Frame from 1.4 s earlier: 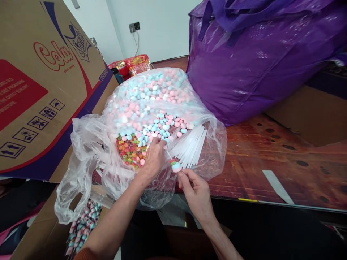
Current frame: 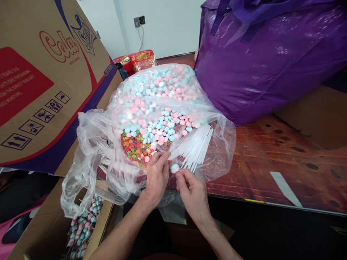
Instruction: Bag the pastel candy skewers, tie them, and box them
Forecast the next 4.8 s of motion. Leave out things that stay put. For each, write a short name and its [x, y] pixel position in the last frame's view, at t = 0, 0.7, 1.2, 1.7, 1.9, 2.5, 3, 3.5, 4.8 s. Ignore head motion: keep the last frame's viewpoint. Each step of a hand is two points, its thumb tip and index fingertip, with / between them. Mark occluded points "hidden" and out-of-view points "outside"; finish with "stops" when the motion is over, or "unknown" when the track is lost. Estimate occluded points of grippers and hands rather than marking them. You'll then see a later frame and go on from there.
pink and blue marshmallow: [167, 153] [167, 158] [166, 159] [165, 160] [165, 161] [164, 160] [164, 161] [163, 162] [172, 158]
small green gummy candy: hidden hidden hidden hidden hidden [156, 151] [160, 157] [160, 158] [170, 154]
left hand: [165, 160]/[172, 153] [150, 151]/[153, 150] [149, 150]/[151, 151] [146, 150]/[150, 149] [147, 151]/[150, 150] [156, 151]/[153, 148] [160, 155]/[158, 152] [159, 155]/[159, 154] [154, 136]/[157, 133]

